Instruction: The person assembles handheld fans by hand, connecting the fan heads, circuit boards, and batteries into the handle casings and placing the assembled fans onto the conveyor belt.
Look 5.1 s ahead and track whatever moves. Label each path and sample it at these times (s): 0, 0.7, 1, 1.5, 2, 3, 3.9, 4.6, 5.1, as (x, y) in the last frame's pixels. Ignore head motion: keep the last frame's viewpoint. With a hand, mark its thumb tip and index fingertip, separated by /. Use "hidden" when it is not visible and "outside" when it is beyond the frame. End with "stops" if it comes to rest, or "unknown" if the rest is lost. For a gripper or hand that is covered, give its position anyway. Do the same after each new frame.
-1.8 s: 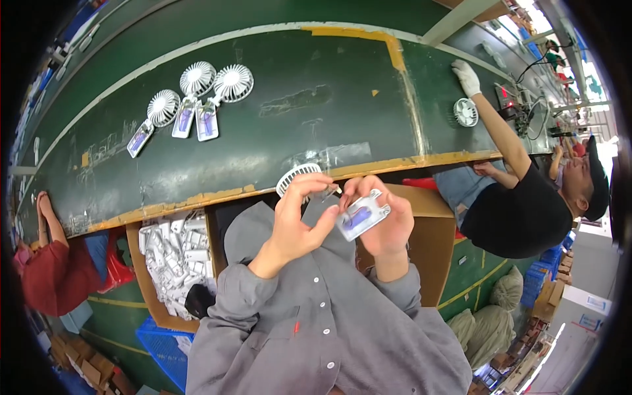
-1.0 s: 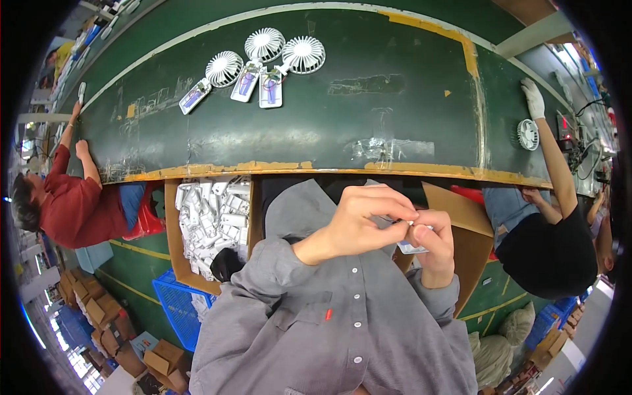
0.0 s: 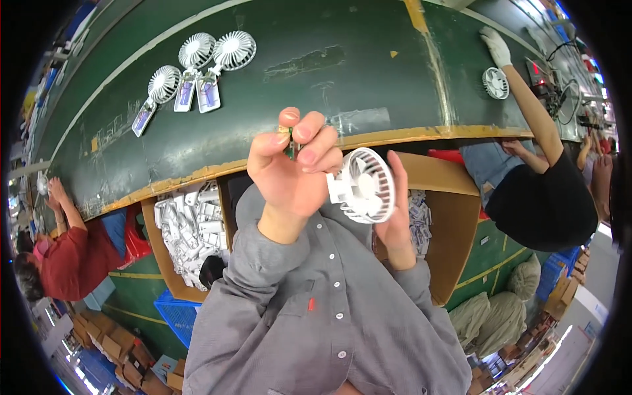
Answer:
white fan head with wired circuit board: (365, 185) (384, 153) (441, 106) (474, 83) (474, 83) hidden hidden hidden hidden
white fan head with wired circuit board: (235, 50) (235, 50) (235, 50) (292, 71) (306, 90) (297, 135) (300, 221) (339, 220) (331, 154)
white handle casing with purple battery: (207, 93) (207, 93) (249, 99) (326, 117) (352, 112) (361, 173) (357, 237) hidden hidden
left hand: (276, 139)/(277, 118) (337, 94)/(344, 84) (235, 73)/(209, 56) (302, 108)/(298, 93) (329, 129)/(335, 121) (355, 145)/(357, 130) (309, 173)/(313, 167) (348, 156)/(354, 144) (234, 65)/(201, 42)
right hand: (398, 199)/(393, 154) (416, 141)/(398, 141) (449, 114)/(445, 117) (436, 97)/(445, 86) (342, 134)/(349, 117) (384, 135)/(364, 131) (368, 189)/(366, 202) (355, 190)/(385, 150) (380, 145)/(337, 112)

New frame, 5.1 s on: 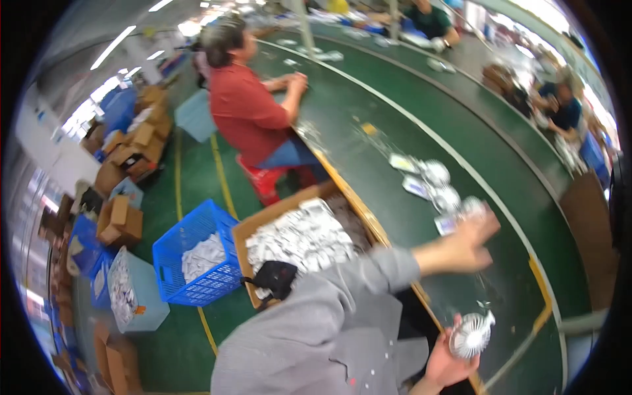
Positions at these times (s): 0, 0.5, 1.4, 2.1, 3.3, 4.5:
white fan head with wired circuit board: (470, 336) (492, 332) (531, 383) stops
white fan head with wired circuit board: (473, 208) (473, 208) (497, 274) (482, 322) (440, 325) (467, 288)
white handle casing with purple battery: (446, 224) (446, 224) (476, 311) (465, 351) (460, 353) outside
left hand: (484, 258)/(491, 229) (459, 236)/(463, 198) (470, 304)/(477, 288) (463, 343)/(476, 321) (453, 355)/(468, 356) (445, 300)/(451, 297)
right hand: (477, 351)/(476, 322) (487, 353)/(488, 325) (455, 329)/(470, 319) (448, 346)/(470, 338) (460, 355)/(462, 349) outside

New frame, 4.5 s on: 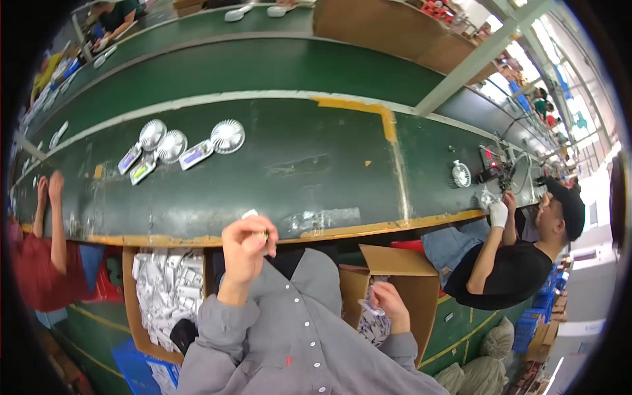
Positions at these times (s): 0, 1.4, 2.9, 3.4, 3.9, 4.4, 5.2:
white fan head with wired circuit board: (252, 218) (410, 199) hidden hidden hidden hidden hidden
white fan head with wired circuit board: (227, 136) (317, 159) (323, 211) (295, 238) (275, 249) (259, 258) (285, 276)
white handle casing with purple battery: (196, 154) (316, 197) (333, 218) (343, 245) (318, 281) hidden hidden
left hand: (261, 236)/(263, 227) (294, 183)/(309, 164) (333, 232)/(335, 197) (305, 243)/(308, 209) (308, 257)/(305, 229) (324, 262)/(324, 259) (363, 298)/(364, 290)
right hand: (373, 290)/(373, 300) (404, 204)/(411, 193) (335, 211)/(342, 191) (368, 205)/(339, 217) (336, 234)/(329, 248) (328, 254)/(321, 259) (373, 285)/(371, 296)

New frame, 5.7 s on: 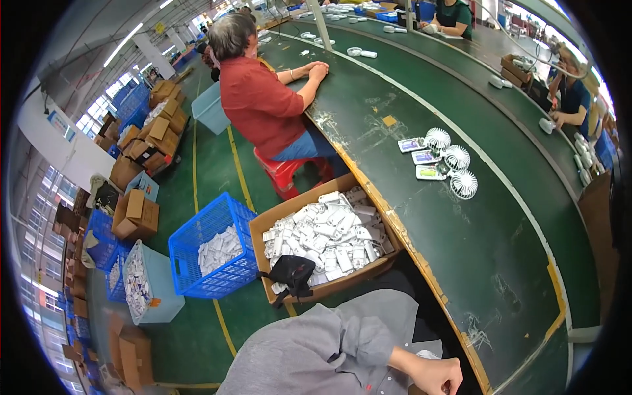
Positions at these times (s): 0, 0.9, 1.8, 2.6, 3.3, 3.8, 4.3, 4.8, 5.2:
white fan head with wired circuit board: (427, 357) (441, 351) (497, 342) (540, 392) stops
white fan head with wired circuit board: (463, 184) (463, 184) (463, 184) (463, 184) (527, 295) (513, 294) (498, 325) (464, 323) (481, 315)
white handle casing with green battery: (431, 172) (431, 172) (431, 172) (453, 194) (501, 307) (451, 344) (456, 364) (438, 378) hidden
left hand: outside (473, 345)/(478, 345) (490, 270)/(501, 247) (458, 198)/(454, 167) (505, 293)/(518, 263) (487, 269)/(505, 286) (470, 344)/(487, 342) (467, 352)/(474, 350) (475, 281)/(481, 277)
right hand: outside (438, 379)/(456, 378) (470, 338)/(504, 339) (527, 370)/(537, 378) (462, 332)/(491, 334) (466, 343)/(462, 340) (479, 350)/(469, 353) (466, 374)/(455, 380) outside

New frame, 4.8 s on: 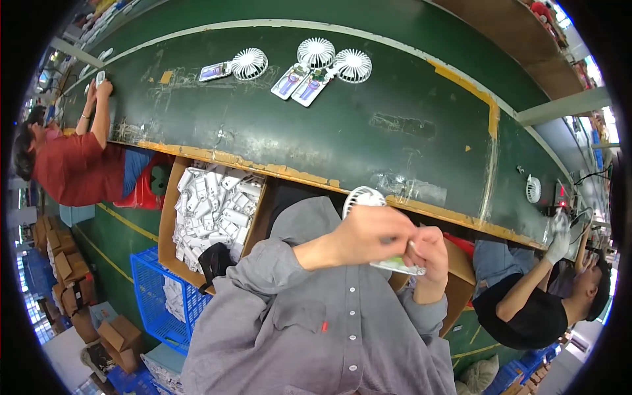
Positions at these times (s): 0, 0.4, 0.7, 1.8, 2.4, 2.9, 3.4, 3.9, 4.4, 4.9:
white fan head with wired circuit board: (363, 203) (358, 200) (398, 216) (527, 190) stops
white fan head with wired circuit board: (352, 65) (352, 65) (352, 65) (390, 93) (343, 84) stops
white handle casing with purple battery: (310, 89) (310, 89) (310, 89) (399, 142) (357, 123) stops
white fan head with wired circuit board: (316, 52) (316, 52) (316, 52) (347, 83) (401, 185) (336, 221) (358, 230) (411, 247) (457, 240) (465, 218)
white handle casing with purple battery: (289, 81) (289, 81) (289, 81) (351, 111) (410, 231) (390, 287) (394, 287) (430, 315) hidden hidden
left hand: (400, 226)/(405, 220) (332, 152)/(335, 143) (373, 154)/(377, 146) (376, 139)/(393, 128) (424, 211)/(407, 211) (384, 259)/(398, 247) (381, 260)/(394, 253) (378, 223)/(383, 215) (441, 188)/(450, 182) (394, 167)/(404, 161)
right hand: (423, 245)/(417, 256) (427, 285)/(425, 287) (427, 233)/(410, 212) (429, 169)/(439, 157) (430, 209)/(411, 211) (394, 255)/(382, 249) (393, 255)/(384, 265) (442, 298)/(439, 309) (395, 251)/(450, 223) (440, 216)/(459, 219)

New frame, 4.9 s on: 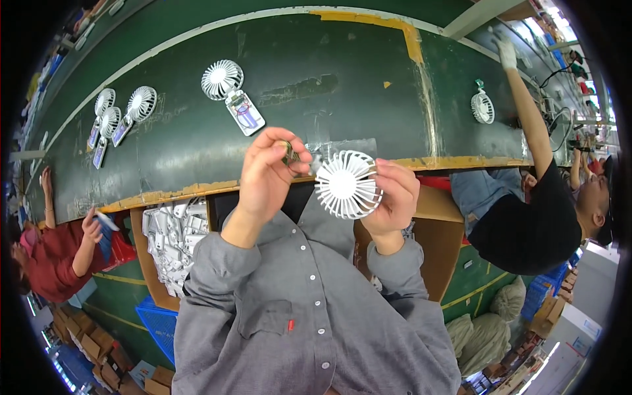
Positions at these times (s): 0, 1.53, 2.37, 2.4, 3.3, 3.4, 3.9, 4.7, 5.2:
white fan head with wired circuit board: (222, 80) (155, 174) (191, 184) (194, 184) (283, 210) (267, 229) (271, 204) (268, 232) hidden
white handle casing with purple battery: (245, 113) (122, 178) (204, 138) (226, 132) (335, 226) (349, 236) (301, 260) (344, 276) (347, 296)
white fan head with wired circuit board: (349, 185) (453, 92) hidden hidden hidden hidden hidden hidden hidden
left hand: (277, 147)/(288, 135) (121, 181)/(118, 163) (189, 155)/(201, 135) (210, 158)/(209, 134) (297, 231)/(301, 227) (281, 222)/(285, 217) (286, 238)/(299, 216) (326, 248)/(328, 241) (290, 250)/(290, 247)
right hand: (360, 178)/(380, 175) (320, 95)/(299, 66) (268, 43)/(276, 15) (260, 62)/(264, 29) (324, 181)/(329, 215) (329, 188)/(334, 222) (311, 243)/(296, 229) (343, 247)/(336, 251) (353, 272)/(356, 277)

